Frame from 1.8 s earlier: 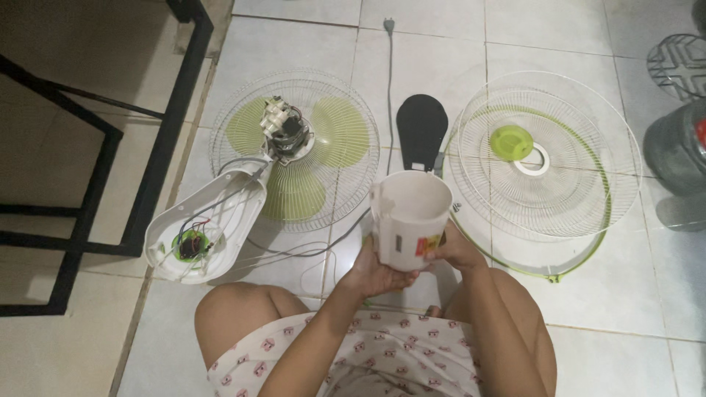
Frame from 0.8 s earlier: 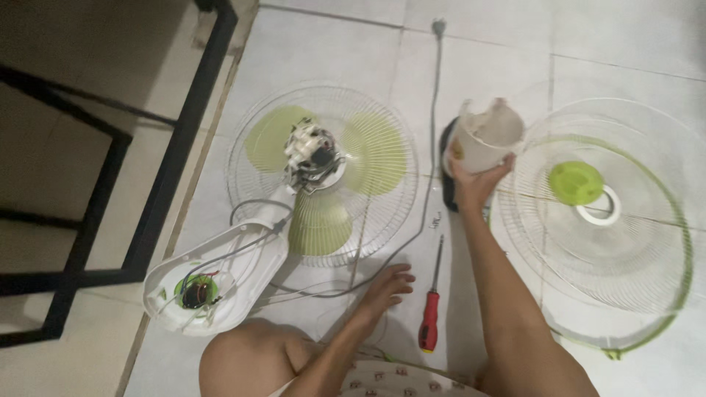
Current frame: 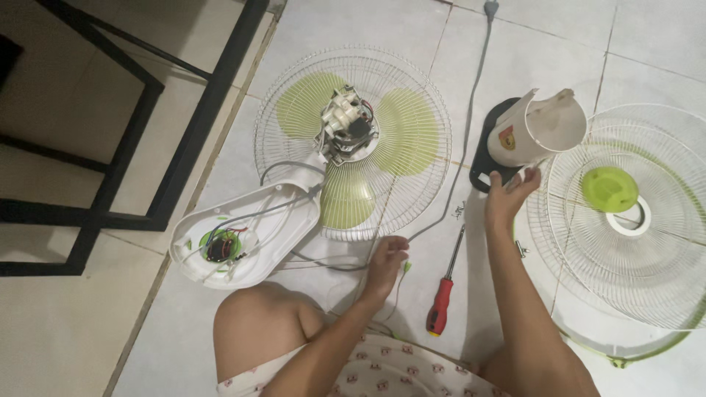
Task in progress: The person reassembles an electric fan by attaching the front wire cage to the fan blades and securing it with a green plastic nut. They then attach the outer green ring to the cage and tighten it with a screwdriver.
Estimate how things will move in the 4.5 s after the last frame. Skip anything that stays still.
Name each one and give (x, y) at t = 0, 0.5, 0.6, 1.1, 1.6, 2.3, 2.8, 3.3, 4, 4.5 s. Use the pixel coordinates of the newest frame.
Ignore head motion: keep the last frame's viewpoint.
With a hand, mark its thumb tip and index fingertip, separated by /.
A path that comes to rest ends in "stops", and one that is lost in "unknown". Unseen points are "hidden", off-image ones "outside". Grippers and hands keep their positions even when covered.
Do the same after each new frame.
fan body with white base, motor and green blades: (303, 185) (303, 185) (303, 185) (290, 174) (302, 155) (315, 165) (364, 181) (401, 167) (400, 146) (403, 142)
left hand: (406, 255)/(405, 242) (340, 256)/(321, 227) (316, 255)/(278, 212) (287, 228)/(235, 160) (289, 205)/(234, 138) (334, 225)/(260, 168) (409, 249)/(367, 197) (414, 214)/(414, 187) (288, 194)/(298, 188) (282, 192)/(292, 187)
right hand: (494, 174)/(537, 167) (465, 200)/(492, 182) (458, 206)/(481, 186) (415, 226)/(414, 223) (408, 220)/(405, 213) (423, 204)/(429, 189) (449, 188)/(437, 177) (436, 258)/(483, 196) (465, 209)/(480, 181) (473, 198)/(483, 172)

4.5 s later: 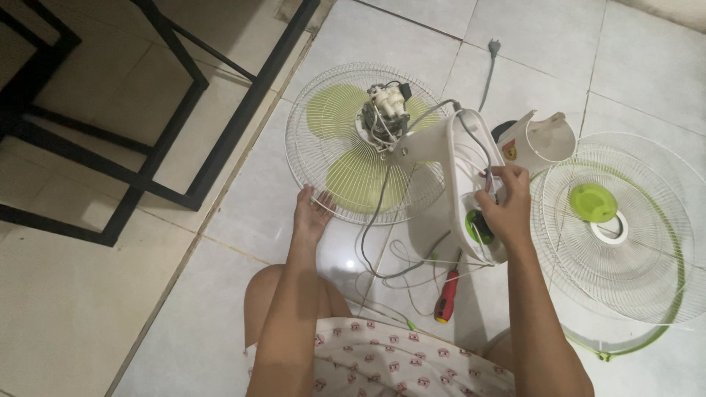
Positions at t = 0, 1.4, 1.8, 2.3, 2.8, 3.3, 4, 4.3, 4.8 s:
fan body with white base, motor and green blades: (419, 152) (416, 165) (416, 165) (426, 173) (389, 151) (358, 126) (370, 125) stops
red-handled screwdriver: (449, 287) (449, 287) (449, 287) (449, 287) (449, 287) (449, 287) (471, 278) (463, 270) (430, 250)
white wire front fan cage: (617, 227) (617, 227) (617, 227) (617, 227) (617, 227) (617, 227) (631, 232) (621, 233) (620, 235)
left hand: (305, 187)/(312, 186) (361, 178)/(359, 182) (537, 280)/(539, 276) (496, 288)/(505, 276) (415, 268)/(427, 262) (348, 231)/(371, 223) (471, 304)/(471, 287) (459, 296)/(463, 284) (423, 270)/(430, 259)
right hand: (480, 195)/(489, 173) (492, 219)/(495, 199) (531, 282)/(526, 268) (509, 241)/(508, 236) (484, 226)/(484, 223) (514, 238)/(508, 233) (570, 285)/(550, 272) (559, 285)/(542, 276) (555, 282)/(540, 274)

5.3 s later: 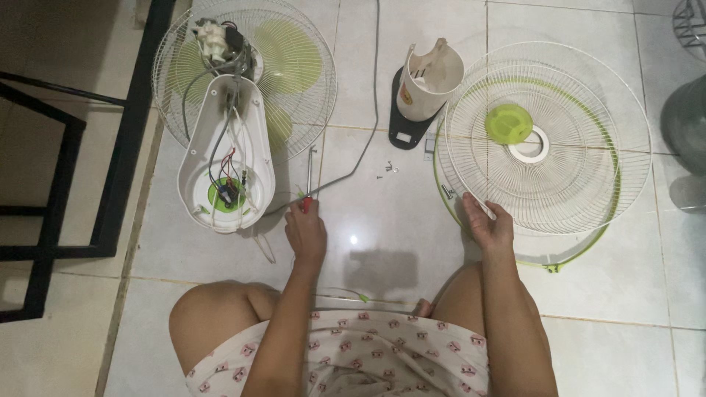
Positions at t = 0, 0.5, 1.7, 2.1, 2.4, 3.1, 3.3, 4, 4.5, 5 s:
red-handled screwdriver: (308, 198) (316, 199) (363, 217) (362, 223) (368, 213) (356, 207) (356, 208) (360, 220) stops
white wire front fan cage: (543, 139) (542, 139) (541, 138) (541, 138) (541, 138) (541, 138) (546, 137) (544, 163) (556, 164) (501, 160)
round green plastic cap: (509, 124) (509, 124) (509, 124) (509, 124) (509, 124) (509, 124) (509, 124) (509, 124) (542, 144) (534, 184)
left hand: (315, 218)/(315, 203) (319, 222)/(322, 205) (355, 241)/(364, 225) (358, 243)/(365, 226) (364, 238)/(368, 221) (353, 226)/(360, 213) (360, 228)/(362, 212) (458, 182)/(446, 162) (463, 199)/(451, 165) (366, 224)/(351, 175)
right hand: (491, 205)/(476, 201) (489, 204)/(474, 199) (386, 174)/(386, 162) (360, 172)/(352, 166) (390, 164)/(387, 156) (404, 166)/(405, 158) (446, 200)/(460, 169) (513, 207)/(515, 200) (525, 173)/(530, 164) (554, 192)/(565, 185)

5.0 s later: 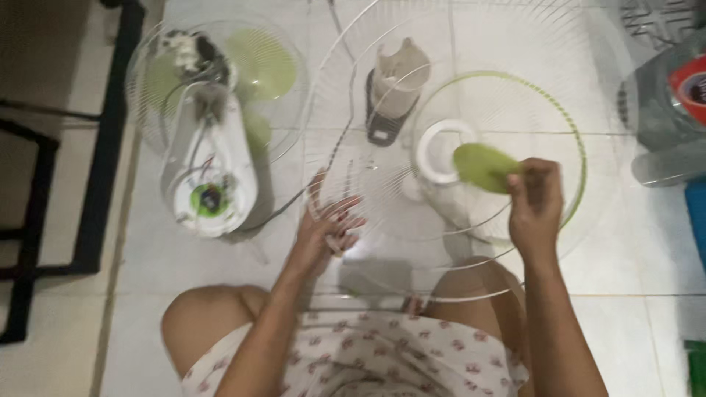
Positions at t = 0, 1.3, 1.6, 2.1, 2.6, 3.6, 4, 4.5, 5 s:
red-handled screwdriver: (338, 221) (338, 221) (338, 221) (338, 221) (338, 221) (338, 220) (277, 252) (244, 263) (295, 219)
white wire front fan cage: (458, 149) (382, 194) (383, 219) (374, 224) (374, 210) (387, 215) (385, 218) (379, 210) (379, 211)
round green plastic cap: (485, 168) (500, 184) (376, 212) (369, 214) stops
left hand: (338, 222)/(320, 176) (236, 275)/(234, 215) (252, 277)/(256, 224) (271, 269)/(270, 228) (276, 229)/(276, 201) (319, 226)/(326, 227) (287, 265)/(274, 266) (248, 293)/(234, 282) (294, 242)/(289, 230)
right hand: (510, 175)/(519, 167) (587, 218)/(598, 210) (486, 209)/(490, 203) (488, 201)/(463, 199) (470, 217)/(467, 197) (485, 236)/(476, 208) (484, 237)/(477, 209) (473, 230)/(468, 203) (469, 227)/(467, 202)

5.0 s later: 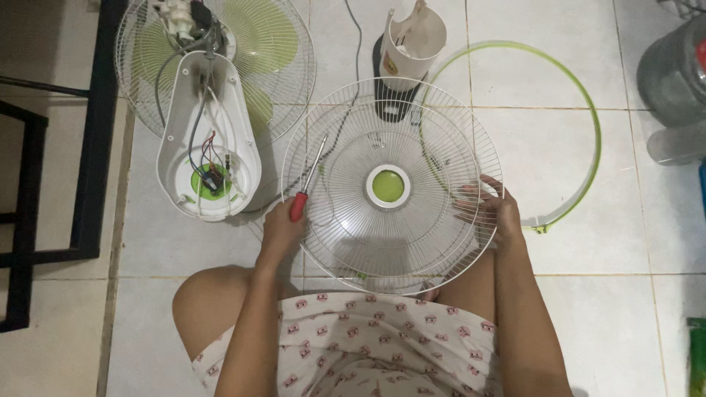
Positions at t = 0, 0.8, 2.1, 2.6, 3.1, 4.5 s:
red-handled screwdriver: (303, 193) (368, 205) (385, 162) (391, 175) (394, 186) (387, 200)
left hand: (303, 216)/(297, 203) (369, 214)/(354, 204) (379, 182)/(374, 166) (386, 190)/(379, 173) (390, 201)/(381, 184) (387, 199)/(379, 186)
right hand: (484, 203)/(482, 177) (408, 197)/(396, 183) (439, 129)/(448, 124) (442, 144)/(453, 139) (434, 160)/(444, 159) (410, 185)/(410, 179)

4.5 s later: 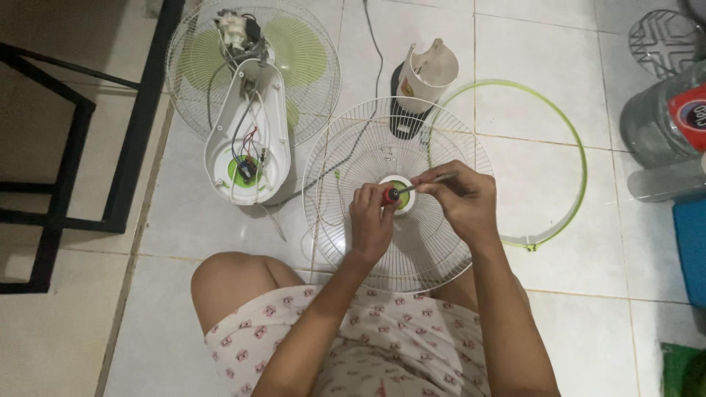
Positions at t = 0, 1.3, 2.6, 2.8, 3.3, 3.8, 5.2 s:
red-handled screwdriver: (408, 189) (415, 209) (428, 219) (429, 219) (423, 217) (397, 220) (403, 177)
left hand: (398, 200)/(392, 188) (411, 217)/(402, 206) (423, 232)/(417, 213) (422, 232)/(420, 215) (407, 219)/(420, 226) (388, 218)/(397, 221) (379, 184)/(380, 180)
right hand: (423, 185)/(425, 179) (486, 177)/(456, 194) (537, 171)/(490, 202) (535, 177)/(486, 208) (499, 169)/(461, 197) (387, 250)/(394, 224) (404, 195)/(410, 184)

